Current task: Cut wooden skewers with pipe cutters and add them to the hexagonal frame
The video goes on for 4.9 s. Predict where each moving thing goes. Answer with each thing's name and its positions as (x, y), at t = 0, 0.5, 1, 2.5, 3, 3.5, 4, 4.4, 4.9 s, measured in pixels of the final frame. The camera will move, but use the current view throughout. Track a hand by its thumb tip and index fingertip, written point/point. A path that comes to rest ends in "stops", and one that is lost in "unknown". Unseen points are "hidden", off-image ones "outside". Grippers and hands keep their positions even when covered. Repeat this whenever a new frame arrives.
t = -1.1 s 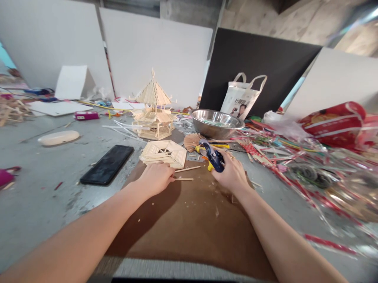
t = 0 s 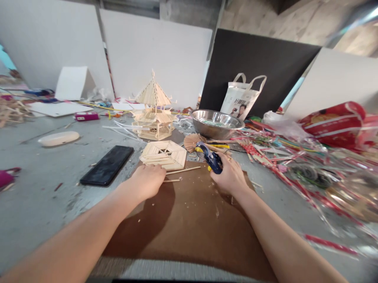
blue pipe cutters: (211, 158) (211, 159) (213, 158) (213, 157) (212, 160) (210, 161) (204, 166) (197, 170) (195, 172)
long wooden skewer: (182, 171) (184, 171) (188, 153) (180, 153) (179, 153) (181, 154) (186, 151) (194, 151) (201, 156)
left hand: (155, 179)/(160, 178) (160, 182)/(164, 184) (169, 177)/(172, 177) (181, 183)/(181, 181) (185, 184)/(182, 183) (183, 185)/(184, 183) (180, 178)/(183, 179) (174, 173)/(175, 176) (173, 178)/(176, 176)
right hand: (214, 170)/(216, 154) (213, 171)/(215, 154) (214, 169)/(216, 152) (213, 169)/(215, 156) (211, 171)/(213, 157) (211, 172)/(212, 157) (209, 177)/(207, 159) (204, 184)/(201, 164) (203, 185)/(200, 165)

